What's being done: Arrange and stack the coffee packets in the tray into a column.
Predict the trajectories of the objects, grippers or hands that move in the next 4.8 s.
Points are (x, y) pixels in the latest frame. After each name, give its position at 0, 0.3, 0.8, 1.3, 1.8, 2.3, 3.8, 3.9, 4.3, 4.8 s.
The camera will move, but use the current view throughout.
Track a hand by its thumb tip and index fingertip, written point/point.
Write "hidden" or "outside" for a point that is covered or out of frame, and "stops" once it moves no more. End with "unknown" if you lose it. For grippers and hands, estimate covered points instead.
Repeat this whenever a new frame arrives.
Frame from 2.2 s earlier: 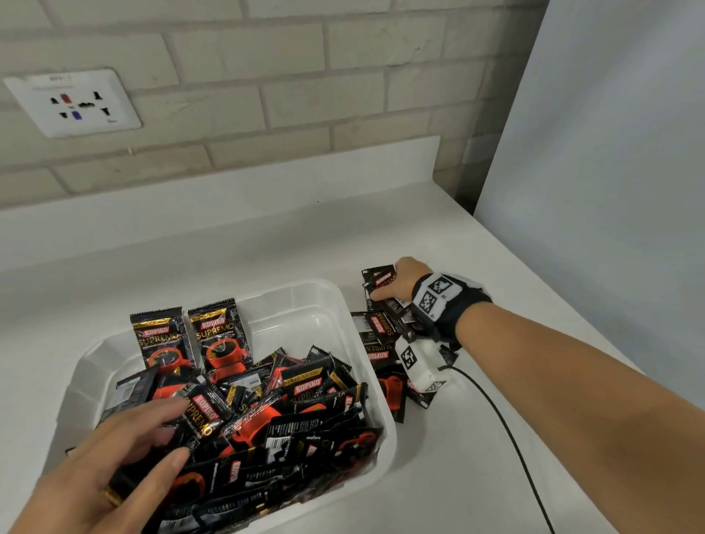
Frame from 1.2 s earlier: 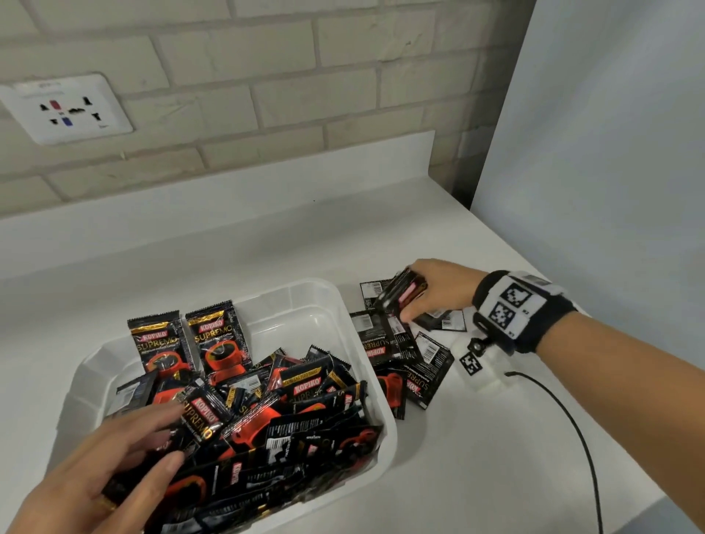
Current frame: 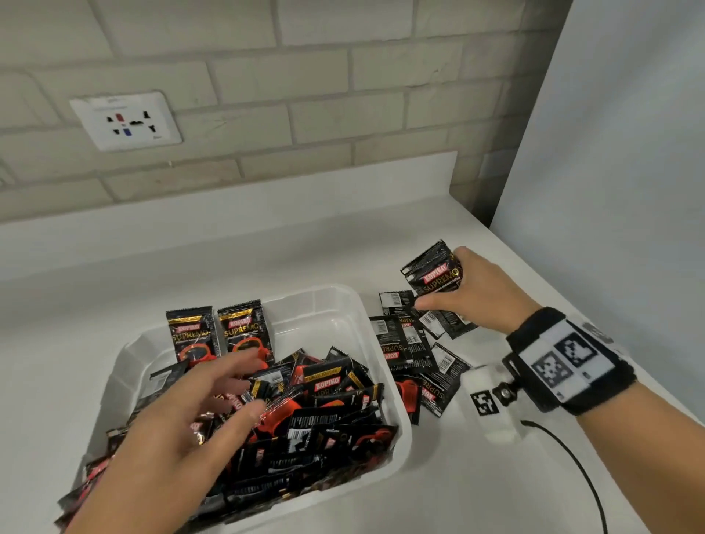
bunch of black coffee packets: (434, 275) (313, 343) (176, 431) (235, 465) (233, 483) hidden hidden hidden hidden hidden
bunch of black coffee packets: (410, 341) (410, 341) (410, 341) (395, 329) (403, 320) (367, 321) hidden (181, 432) (182, 449) (152, 393)
black coffee packet with red cup: (408, 394) (408, 394) (408, 394) (408, 394) (408, 394) (408, 394) (408, 394) (409, 392) (405, 377) (421, 362)
left hand: (266, 433)/(268, 350) (345, 382)/(334, 332) (195, 435)/(205, 411) (246, 502)/(263, 446) (234, 465)/(257, 404) (357, 367)/(325, 279) unknown
right hand: (409, 302)/(434, 273) (292, 382)/(316, 321) (426, 372)/(429, 327) (378, 359)/(407, 307) (402, 342)/(405, 328) (369, 347)/(360, 312) (408, 387)/(419, 379) (390, 402)/(397, 366) (386, 401)/(398, 386) (430, 344)/(440, 355)

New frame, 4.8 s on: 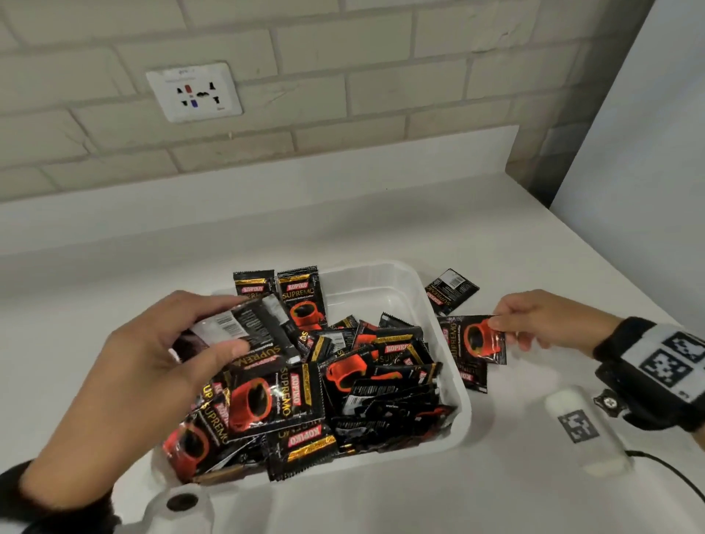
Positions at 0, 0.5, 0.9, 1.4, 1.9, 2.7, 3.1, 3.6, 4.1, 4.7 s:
white plastic tray: (325, 374) (325, 374) (325, 374) (325, 374) (325, 374) (325, 374) (370, 372) (374, 375) (372, 374) (383, 377)
bunch of black coffee packets: (242, 336) (377, 381) (392, 379) (379, 398) (379, 398) (379, 398) hidden hidden hidden hidden
black coffee packet with red cup: (476, 339) (485, 359) (499, 335) (466, 356) (488, 342) (493, 294) (447, 317) (437, 341) (440, 343) hidden
black coffee packet with barcode: (451, 291) (451, 291) (451, 291) (451, 291) (451, 291) (478, 285) (427, 310) hidden hidden hidden
left hand: (258, 353)/(258, 310) (370, 412)/(398, 356) (363, 402)/(380, 339) (342, 401)/(367, 343) (317, 405)/(328, 355) (199, 395)/(181, 369) (246, 394)/(242, 359) (251, 394)/(242, 358) (251, 394)/(243, 356) (265, 415)/(261, 356)
right hand: (486, 322)/(497, 333) (499, 343)/(510, 354) (514, 317)/(521, 308) (471, 369)/(426, 333) (476, 358)/(462, 321) (482, 296)/(479, 262) (448, 323)/(417, 294) (459, 372)/(429, 358) (459, 380)/(404, 353) (482, 302)/(446, 294)

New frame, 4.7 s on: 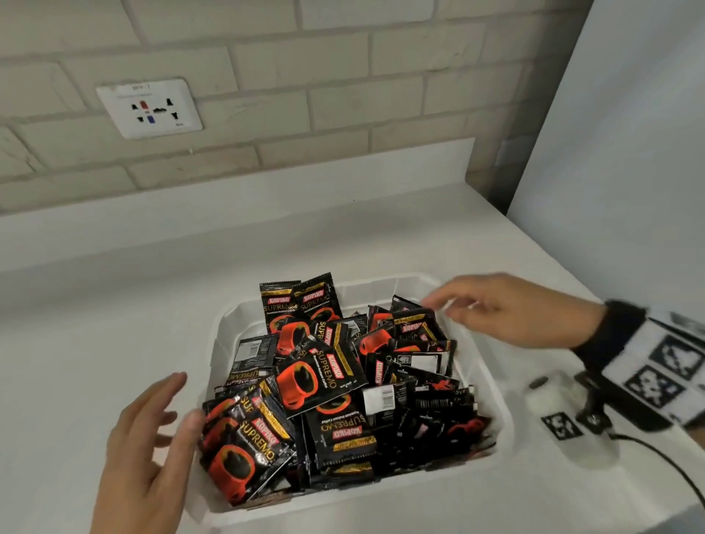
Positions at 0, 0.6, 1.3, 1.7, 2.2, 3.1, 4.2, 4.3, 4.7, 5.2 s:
stack of Kopiko coffee packets: hidden hidden hidden (319, 412) (324, 406) (321, 392) (395, 290) (399, 301) (382, 354) (353, 329)
left hand: (229, 441)/(224, 380) (289, 496)/(273, 398) (301, 513)/(273, 392) (323, 515)/(318, 405) (311, 481)/(340, 433) (283, 430)/(308, 385) (396, 354)/(396, 282) (367, 321)/(371, 264) (386, 366)/(382, 325) (391, 360)/(364, 310)
right hand: (444, 310)/(409, 304) (351, 315)/(380, 311) (367, 317)/(371, 326) (401, 357)/(371, 325) (408, 387)/(375, 357) (428, 337)/(394, 330) (388, 294)/(353, 280) (388, 308)/(362, 284) (366, 363)/(349, 331) (365, 326)/(379, 282)

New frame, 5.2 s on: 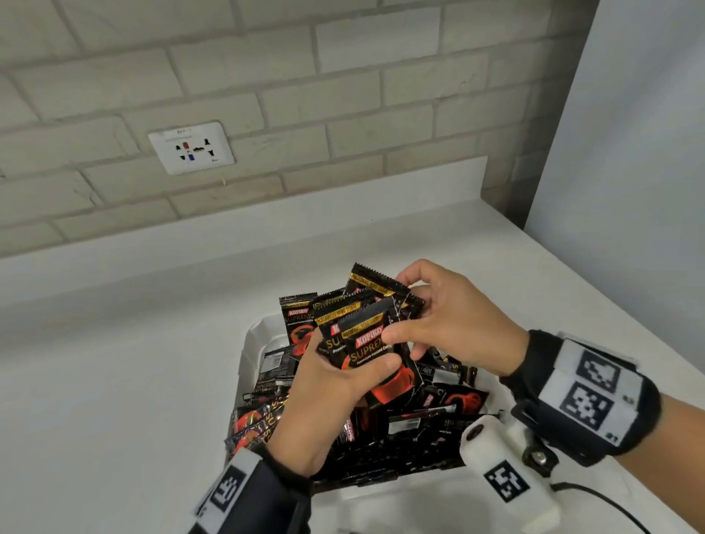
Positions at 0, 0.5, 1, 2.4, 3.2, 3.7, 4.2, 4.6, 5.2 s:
stack of Kopiko coffee packets: (366, 336) (321, 320) (315, 322) (329, 322) (302, 309) (295, 312) (308, 313) (315, 310) (295, 306)
Kopiko Supremo coffee packet: (377, 352) (419, 271) (410, 295) (401, 292) (401, 292) hidden hidden hidden hidden
Kopiko Supremo coffee packet: hidden (321, 326) (316, 325) (333, 330) (386, 292) (399, 300) stops
Kopiko Supremo coffee packet: hidden hidden hidden hidden (300, 307) (294, 309) (309, 311) (318, 307) (380, 278)
left hand: (400, 364)/(376, 320) (324, 321)/(340, 315) (333, 327)/(323, 321) (342, 332)/(342, 320) (294, 313)/(311, 301) (291, 319)/(302, 305) (305, 328)/(309, 310) (314, 328)/(315, 308) (300, 321)/(300, 303)
right hand: (377, 334)/(389, 293) (422, 265)/(423, 239) (401, 278)/(399, 278) (364, 265)/(360, 251) (382, 281)/(383, 264) (398, 290)/(401, 283) (401, 282)/(398, 277) (363, 259)/(370, 254) (390, 266)/(393, 258)

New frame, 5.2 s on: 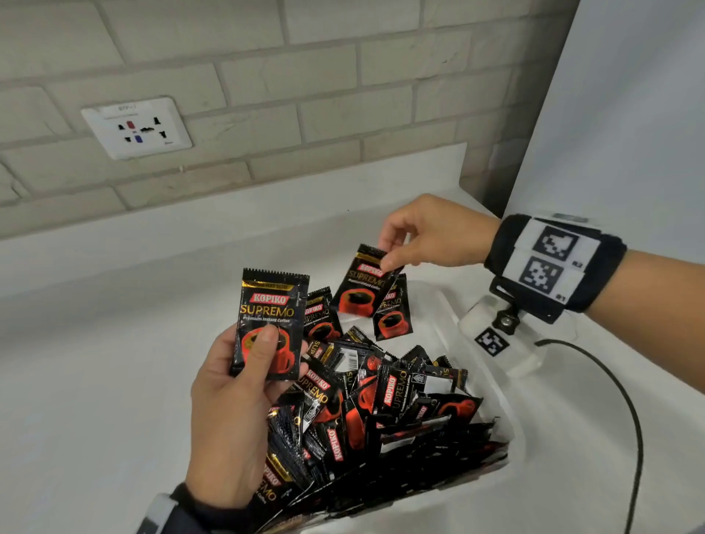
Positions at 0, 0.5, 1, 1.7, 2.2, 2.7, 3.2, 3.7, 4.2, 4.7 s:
stack of Kopiko coffee packets: (271, 324) (281, 326) (294, 328) hidden hidden hidden hidden hidden hidden hidden
Kopiko Supremo coffee packet: (367, 282) (392, 310) (392, 316) hidden hidden hidden hidden hidden hidden hidden
Kopiko Supremo coffee packet: (271, 324) (281, 326) (294, 328) (396, 306) (388, 308) (391, 312) (391, 315) (391, 315) (391, 315) hidden
handful of Kopiko coffee packets: hidden hidden hidden hidden hidden hidden (413, 396) (411, 405) (413, 380) (324, 322)
Kopiko Supremo coffee packet: hidden hidden hidden hidden hidden hidden hidden hidden (439, 384) (357, 316)
left hand: (279, 347)/(276, 316) (270, 329)/(282, 327) (279, 334)/(291, 321) (290, 340)/(275, 308) (292, 351)/(275, 321) (301, 368)/(277, 333) (277, 387)/(259, 346) (276, 390)/(269, 355) (308, 379)/(290, 349) (336, 348)/(328, 296)
right hand: (376, 267)/(380, 257) (387, 294)/(392, 289) (375, 262)/(376, 251) (384, 295)/(385, 281) (379, 292)/(383, 281) (381, 300)/(372, 275) (406, 363)/(386, 334) (407, 410)/(386, 377) (404, 361)/(400, 362) (346, 296)/(338, 296)

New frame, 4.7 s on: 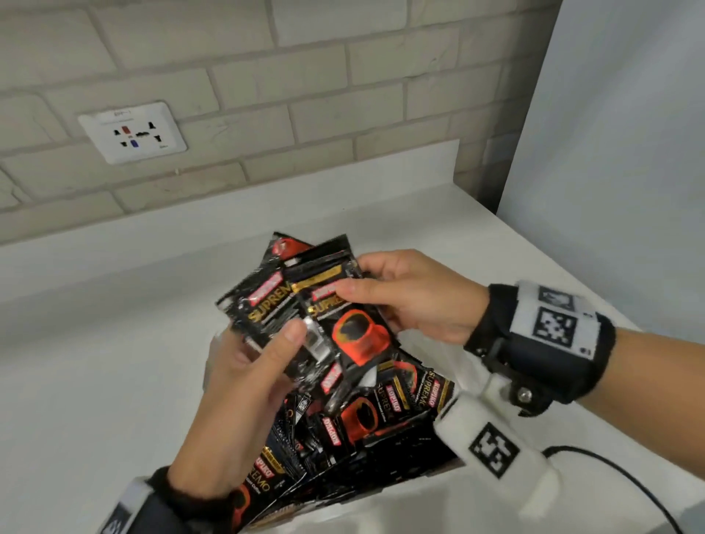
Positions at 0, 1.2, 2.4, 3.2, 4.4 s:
handful of Kopiko coffee packets: (308, 314) (305, 355) (299, 344) (221, 343) (301, 332)
Kopiko Supremo coffee packet: (342, 308) (339, 353) (361, 363) (383, 307) (374, 282)
left hand: (315, 336)/(314, 290) (324, 366)/(321, 330) (345, 376)/(334, 346) (267, 366)/(252, 339) (361, 365)/(347, 329)
right hand: (332, 289)/(326, 291) (342, 340)/(348, 321) (353, 329)/(348, 318) (383, 288)/(381, 288) (291, 354)/(315, 338)

